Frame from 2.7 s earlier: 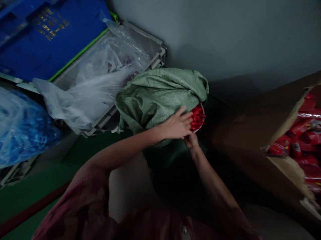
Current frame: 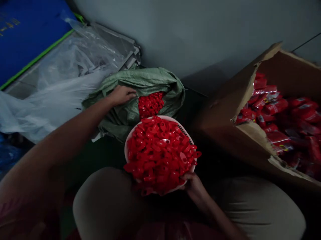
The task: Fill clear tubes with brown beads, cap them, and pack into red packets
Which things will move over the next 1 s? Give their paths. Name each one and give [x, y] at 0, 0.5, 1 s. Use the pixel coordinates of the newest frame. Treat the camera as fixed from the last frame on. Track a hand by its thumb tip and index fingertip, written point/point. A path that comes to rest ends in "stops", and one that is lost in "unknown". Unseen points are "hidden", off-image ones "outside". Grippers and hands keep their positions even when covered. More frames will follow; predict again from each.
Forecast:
pink bowl of red caps: [160, 155] [171, 159] [179, 159]
left hand: [136, 95]/[136, 94] [184, 119]/[185, 121] [188, 125]/[188, 123]

